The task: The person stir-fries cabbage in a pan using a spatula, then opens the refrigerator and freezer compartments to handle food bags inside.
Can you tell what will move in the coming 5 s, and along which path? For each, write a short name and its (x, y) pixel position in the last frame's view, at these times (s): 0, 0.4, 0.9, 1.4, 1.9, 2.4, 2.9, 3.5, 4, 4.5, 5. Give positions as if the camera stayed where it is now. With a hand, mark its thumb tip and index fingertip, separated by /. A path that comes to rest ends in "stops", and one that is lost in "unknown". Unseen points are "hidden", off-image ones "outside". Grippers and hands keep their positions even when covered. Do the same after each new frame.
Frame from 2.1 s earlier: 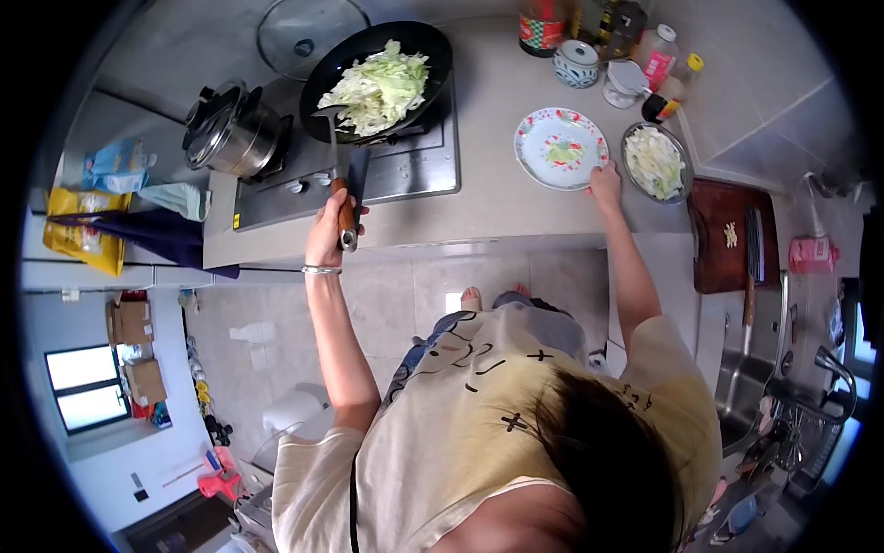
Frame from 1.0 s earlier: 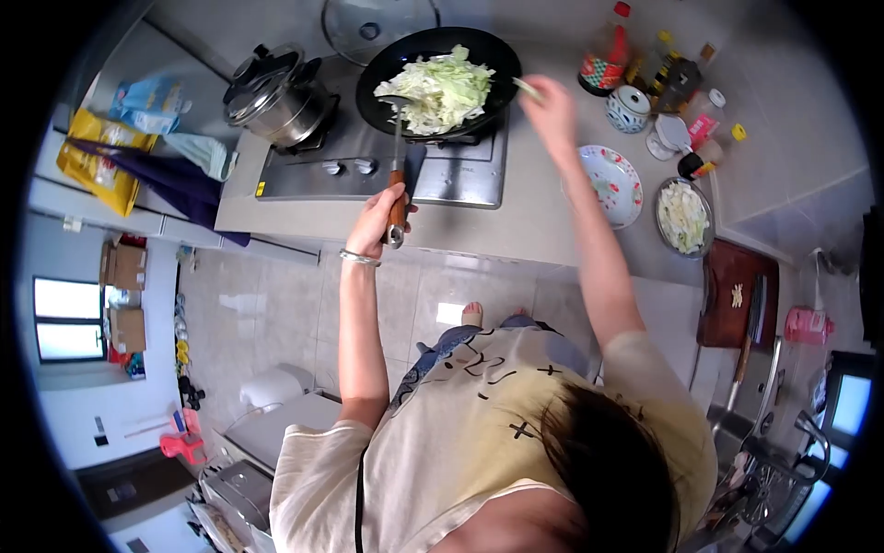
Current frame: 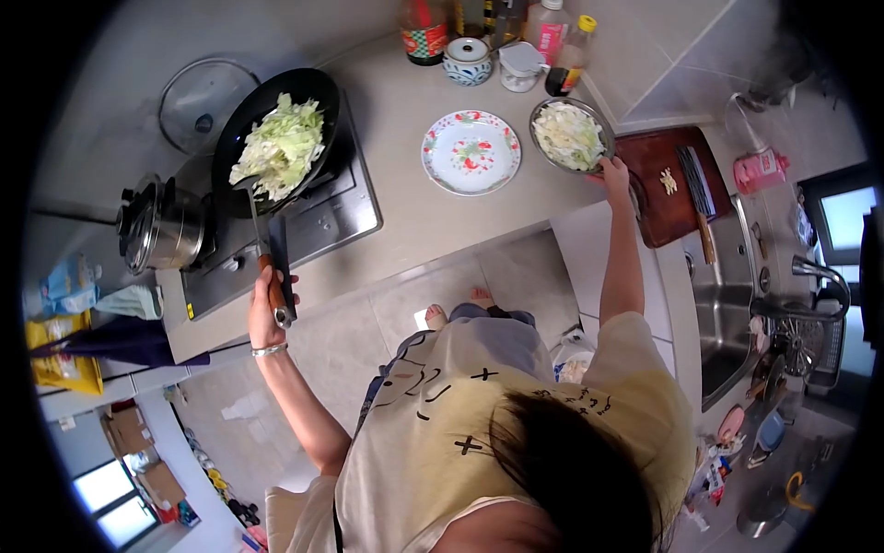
metal spatula with wooden handle: (262, 249) (257, 251) (254, 251) (251, 251) (249, 252) (248, 252) (251, 254) (243, 256) (275, 213) (287, 167) (273, 187)
stainless steel bowl: (572, 135) (571, 136) (556, 124) (300, 72) (234, 96) (315, 38) (558, 134) (560, 130) stops
batch of chopped pale cabbage: (569, 135) (571, 136) (559, 125) (322, 64) (282, 145) (282, 145) (282, 145) (282, 145) (282, 145) (282, 145) (274, 145)
left hand: (267, 267)/(280, 272) (265, 268)/(281, 278) (265, 267)/(281, 275) (264, 268)/(283, 271) (262, 269)/(282, 271) (265, 270)/(282, 276) (263, 272)/(277, 272) (260, 282)/(272, 283) (316, 232)/(332, 222) (274, 287)/(252, 271) (271, 265)/(288, 261)
right hand: (600, 158)/(597, 155) (601, 157)/(599, 158) (594, 141)/(593, 145) (329, 39)/(339, 41) (255, 82)/(243, 85) (360, 34)/(364, 36) (581, 164)/(584, 166) (583, 159)/(581, 166) (333, 279)/(309, 222) (350, 190)/(316, 157) (307, 189)/(287, 172)

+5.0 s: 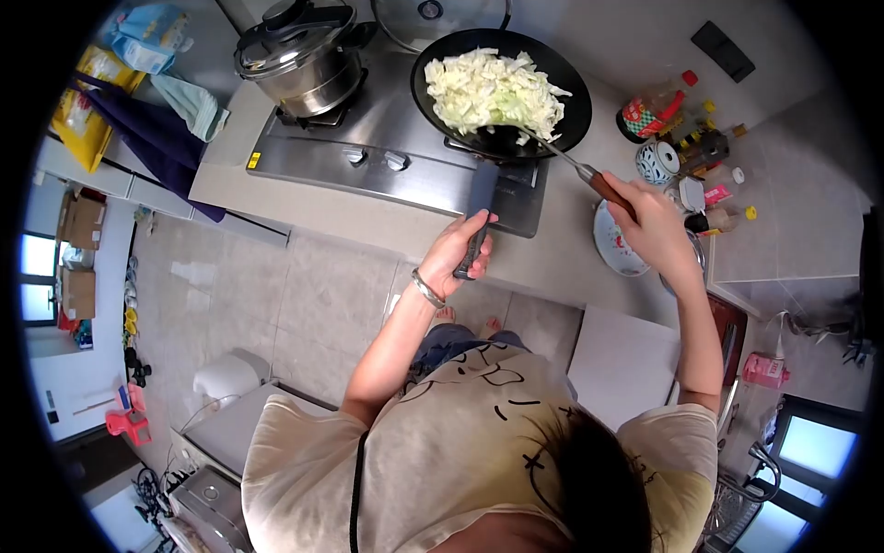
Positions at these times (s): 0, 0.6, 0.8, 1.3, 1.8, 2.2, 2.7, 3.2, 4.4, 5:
metal spatula with wooden handle: (580, 167) (587, 174) (598, 172) (574, 172) (584, 185) (596, 175) (596, 166) (597, 164) (578, 146) (592, 164)
handful of sliced garlic: (713, 341) (713, 341) (713, 341) (713, 341) (713, 341) (713, 341) (716, 336) (721, 357) (521, 127) (521, 127)
left hand: (480, 212)/(495, 221) (483, 210)/(495, 221) (483, 212)/(495, 222) (493, 212)/(475, 186) (569, 205)/(576, 219) (568, 177)/(578, 199) (575, 162)/(586, 182) (578, 155)/(591, 176) (542, 143)/(552, 162) (565, 158)/(570, 176)
right hand: (618, 207)/(609, 175) (633, 217)/(620, 190) (633, 217)/(622, 189) (590, 227)/(591, 197) (658, 272)/(671, 259) (716, 340)/(724, 339) (715, 334)/(716, 336) (729, 355)/(727, 356) (583, 89)/(573, 88) (725, 338)/(724, 338)

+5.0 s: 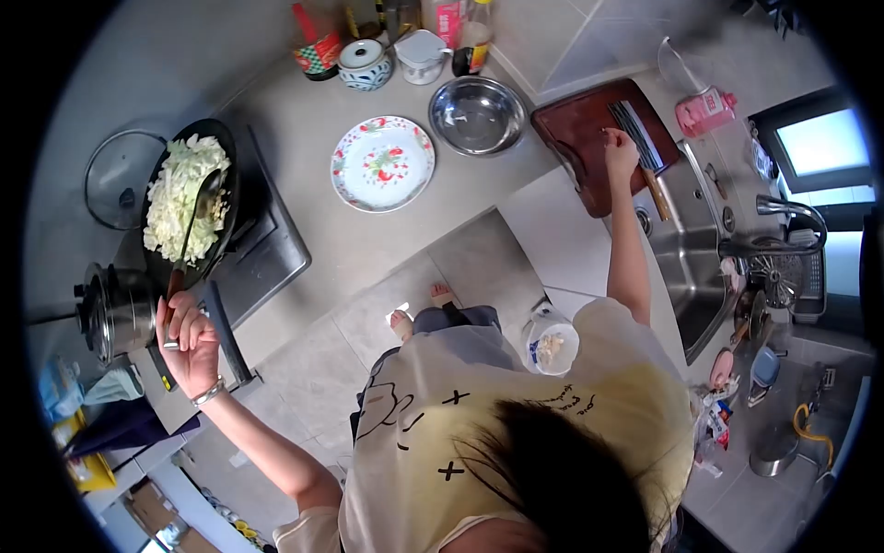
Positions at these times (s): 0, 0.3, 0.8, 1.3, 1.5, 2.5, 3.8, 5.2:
metal spatula with wooden handle: (182, 259) (190, 253) (195, 247) (195, 253) (187, 262) (156, 305) (210, 239) (199, 232)
left hand: (159, 299)/(169, 306) (167, 294)/(174, 303) (170, 293)/(177, 301) (172, 296)/(179, 303) (170, 299)/(177, 310) (159, 326)/(167, 333) (269, 396)/(268, 383) (218, 352)/(236, 340)
right hand: (608, 130)/(608, 131) (604, 146)/(612, 146) (603, 125)/(606, 127) (610, 147)/(611, 143) (607, 145)/(610, 140) (201, 185)/(199, 181) (235, 243)/(220, 219) (222, 231)/(209, 213)

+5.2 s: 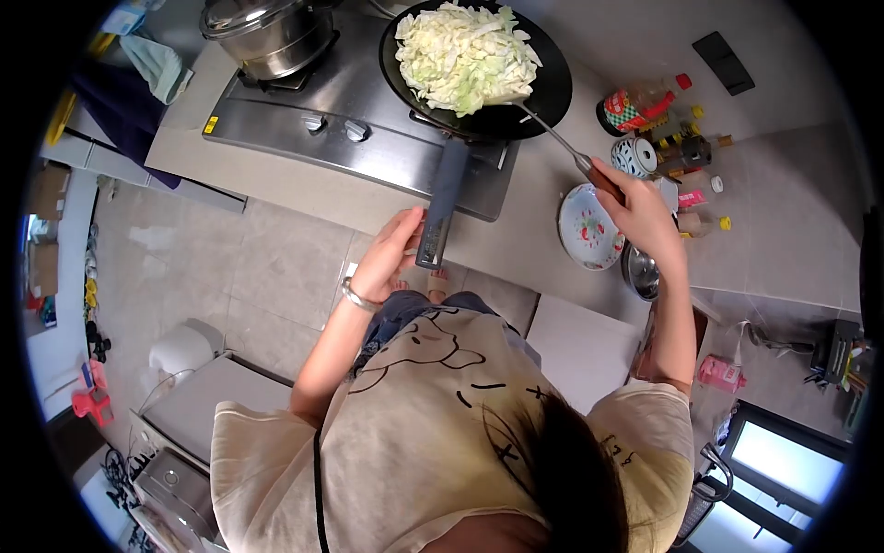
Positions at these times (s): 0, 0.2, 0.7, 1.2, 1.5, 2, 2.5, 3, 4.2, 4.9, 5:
metal spatula with wooden handle: (573, 152) (601, 145) (624, 79) (592, 84) (610, 113) (588, 121) (593, 148) (607, 26) (599, 144) (585, 96) (547, 94)
batch of chopped pale cabbage: (466, 58) (465, 56) (462, 61) (452, 61) (456, 67) (459, 68) (467, 72) (470, 70) (472, 82) (468, 75) (467, 76)
left hand: (412, 209)/(430, 218) (436, 192)/(464, 205) (443, 194)/(464, 208) (442, 196)/(459, 211) (442, 194)/(459, 208) (440, 193)/(455, 208) stops
right hand: (609, 197)/(604, 166) (634, 186)/(625, 161) (653, 97)/(649, 99) (613, 100)/(610, 109) (636, 150)/(636, 120) (616, 164)/(614, 123) (623, 190)/(615, 148) (641, 40)/(648, 54) (631, 189)/(631, 146) (615, 148)/(606, 105) (580, 139)/(569, 103)

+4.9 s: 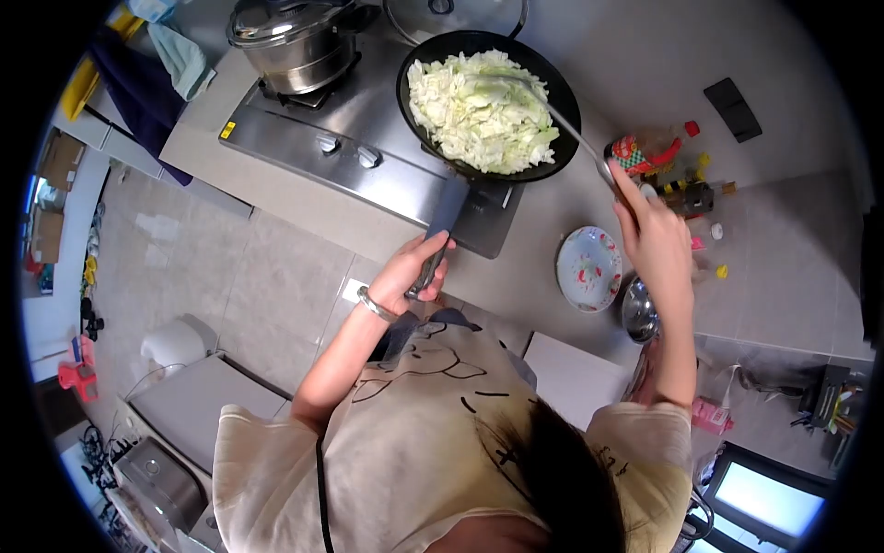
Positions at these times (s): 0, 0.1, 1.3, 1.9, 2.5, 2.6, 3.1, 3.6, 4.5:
metal spatula with wooden handle: (591, 151) (555, 143) (579, 153) (584, 179) (517, 43) (511, 64) (606, 189) (635, 104) (607, 185)
black wok: (489, 106) (489, 108) (481, 108) (479, 108) (470, 109) (469, 110) (477, 107) (485, 106) (498, 104)
batch of chopped pale cabbage: (482, 112) (481, 113) (473, 112) (469, 113) (465, 114) (464, 114) (473, 111) (483, 109) (492, 115)
right hand: (615, 203)/(610, 161) (583, 189)/(576, 154) (615, 199)/(605, 160) (627, 226)/(603, 184) (562, 58)/(530, 36) (573, 72)/(537, 56) (659, 239)/(636, 196) (664, 128)/(658, 114) (636, 238)/(629, 197)

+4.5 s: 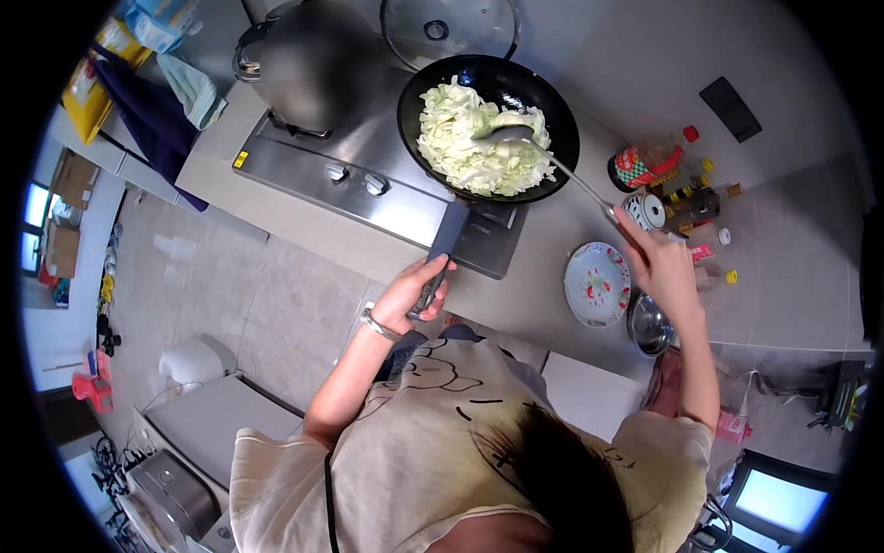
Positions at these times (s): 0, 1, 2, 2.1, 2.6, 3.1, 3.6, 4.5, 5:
metal spatula with wooden handle: (599, 200) (544, 198) (577, 199) (561, 186) (556, 200) (536, 169) (527, 180) (541, 98) (608, 224)
black wok: (489, 129) (485, 130) (484, 132) (483, 133) (480, 132) (473, 135) (472, 134) (471, 132) (478, 132)
right hand: (633, 251)/(621, 210) (580, 243)/(568, 208) (602, 246)/(599, 208) (584, 233)/(580, 199) (583, 242)/(572, 205) (565, 213)/(552, 175) (563, 228)/(548, 190) (586, 112)/(558, 84) (648, 269)/(633, 225)

